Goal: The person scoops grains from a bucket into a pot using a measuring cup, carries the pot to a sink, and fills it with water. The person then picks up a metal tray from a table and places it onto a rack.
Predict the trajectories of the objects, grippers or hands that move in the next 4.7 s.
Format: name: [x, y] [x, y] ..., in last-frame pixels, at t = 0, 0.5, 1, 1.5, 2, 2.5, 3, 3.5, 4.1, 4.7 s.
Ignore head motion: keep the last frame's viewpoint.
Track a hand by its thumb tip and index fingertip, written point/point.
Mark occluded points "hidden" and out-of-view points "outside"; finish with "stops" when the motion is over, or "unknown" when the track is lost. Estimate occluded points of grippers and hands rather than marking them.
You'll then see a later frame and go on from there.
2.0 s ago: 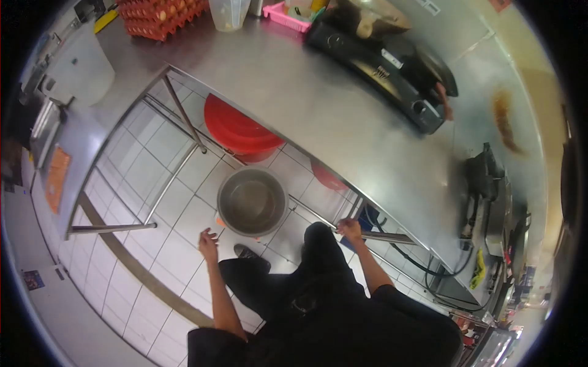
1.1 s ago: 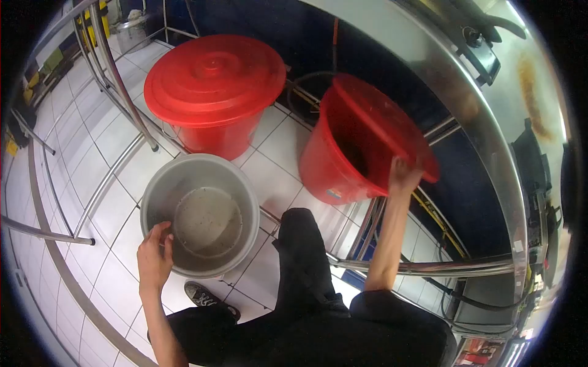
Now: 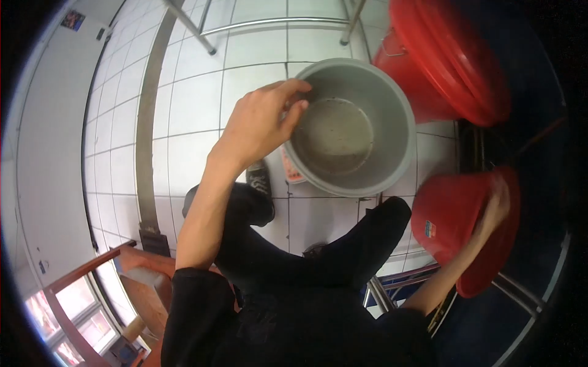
small red bucket: [461, 225] [465, 225] [454, 233] stops
translucent plastic measuring cup: hidden hidden hidden hidden [424, 222] hidden hidden hidden [464, 213] [492, 161]
left hand: [302, 104]/[305, 90] [257, 76]/[259, 62] [262, 156]/[259, 160] [296, 198]/[295, 182] [256, 122]/[259, 120] [294, 99]/[293, 87] [292, 96]/[288, 89] [292, 96]/[288, 90] [292, 93]/[291, 90] [288, 95]/[286, 89]
right hand: [500, 180]/[501, 176] [449, 239]/[459, 243] [424, 249]/[425, 253] [439, 231]/[434, 229] [427, 232]/[424, 232] [426, 212]/[432, 206] [434, 224]/[444, 218] [414, 211]/[411, 202] [476, 225]/[468, 215] [520, 181]/[508, 162]

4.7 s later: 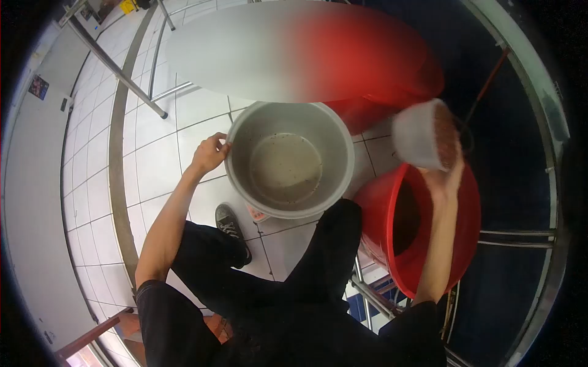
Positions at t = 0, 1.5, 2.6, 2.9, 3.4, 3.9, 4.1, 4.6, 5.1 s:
translucent plastic measuring cup: [424, 135] [410, 135] [416, 192] [416, 201] [456, 168] [308, 137] [293, 144] [275, 147] [428, 157]
right hand: [458, 138]/[442, 128] [436, 136]/[434, 130] [392, 204]/[380, 201] [433, 206]/[428, 199] [475, 178]/[469, 169] [313, 120]/[322, 113] [285, 150]/[289, 129] [276, 169]/[262, 159] [445, 155]/[452, 151]

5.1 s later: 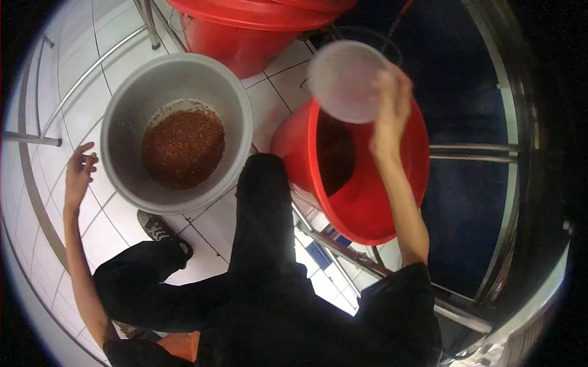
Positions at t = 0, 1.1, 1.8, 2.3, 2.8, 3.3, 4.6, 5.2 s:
translucent plastic measuring cup: [349, 82] hidden [364, 131] [395, 75] [167, 108] [135, 133] [347, 135] [340, 139]
left hand: [92, 159]/[93, 144] [90, 155]/[89, 140] [92, 151]/[92, 136] [95, 152]/[95, 139] [94, 155]/[95, 142] [93, 151]/[94, 137] [100, 142]/[98, 135] [100, 142]/[101, 136]
right hand: [377, 76]/[385, 68] [300, 151]/[295, 152] [392, 131]/[372, 126] [437, 74]/[410, 66] [160, 110]/[170, 86] [142, 162]/[120, 148] [344, 150]/[339, 134] [299, 172]/[294, 165]

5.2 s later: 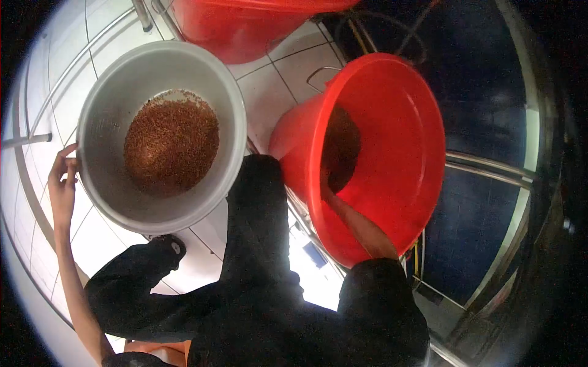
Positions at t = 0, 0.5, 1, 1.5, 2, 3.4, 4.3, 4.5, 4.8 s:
translucent plastic measuring cup: [348, 139] [339, 147] [395, 143] [302, 42] [134, 118] [401, 107] [346, 154] [336, 162] [324, 172]
left hand: [74, 158]/[77, 148] [65, 163]/[67, 148] [63, 168]/[64, 151] [71, 164]/[70, 152] [74, 164]/[73, 156] [75, 154]/[75, 144] stops
right hand: [300, 174]/[295, 164] [364, 141]/[344, 133] [423, 149]/[409, 137] outside/[336, 4] [115, 119]/[124, 80] [422, 123]/[426, 113] [293, 147]/[299, 125] [298, 159]/[295, 140] [330, 161]/[318, 152]

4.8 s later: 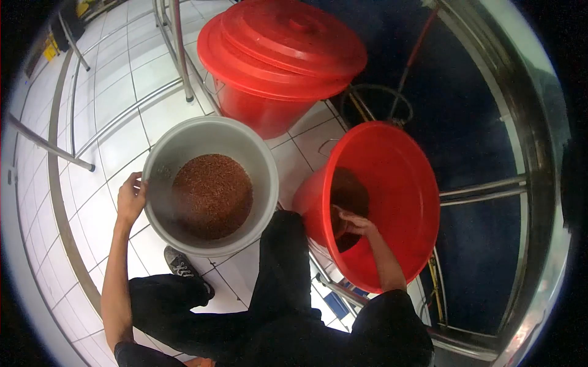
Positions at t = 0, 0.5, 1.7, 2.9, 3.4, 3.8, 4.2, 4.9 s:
translucent plastic measuring cup: [338, 223] [369, 196] [210, 172] [188, 167] [375, 159] [361, 184] hidden hidden
left hand: [145, 182]/[144, 176] [142, 183]/[136, 168] [142, 185]/[133, 173] [147, 187]/[138, 173] [143, 180]/[138, 165] [141, 180]/[136, 168] [138, 179]/[133, 168] [141, 180]/[139, 167]
right hand: [342, 213]/[333, 209] [391, 193]/[375, 191] [203, 171]/[205, 140] [195, 157]/[205, 133] [394, 151]/[381, 151] [353, 187]/[368, 171] [321, 192]/[333, 179] [317, 224]/[309, 219]

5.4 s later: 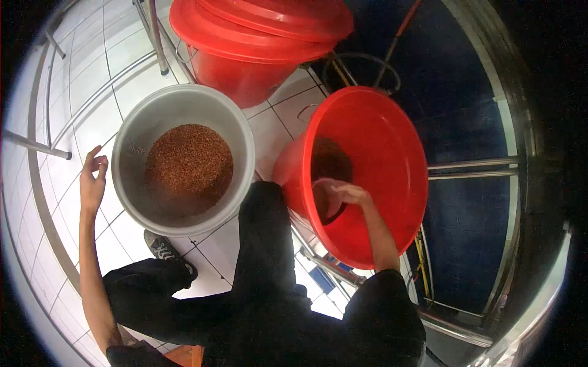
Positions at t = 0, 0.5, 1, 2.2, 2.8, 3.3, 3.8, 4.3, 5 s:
translucent plastic measuring cup: [328, 197] [365, 156] [300, 89] [155, 153] [151, 158] [134, 173] [148, 145] [370, 139] hidden
left hand: [104, 160]/[100, 146] [104, 158]/[100, 144] [111, 166]/[105, 154] [108, 166]/[103, 155] [109, 165]/[104, 154] [109, 165]/[104, 155] [109, 163]/[105, 154] [111, 160]/[110, 147] [113, 162]/[113, 149]
right hand: [331, 188]/[322, 184] [389, 152]/[373, 147] [330, 64]/[313, 63] [153, 154]/[146, 126] [159, 165]/[140, 140] [158, 181]/[118, 169] [152, 136]/[158, 107] [394, 124]/[378, 121] [335, 192]/[340, 183]

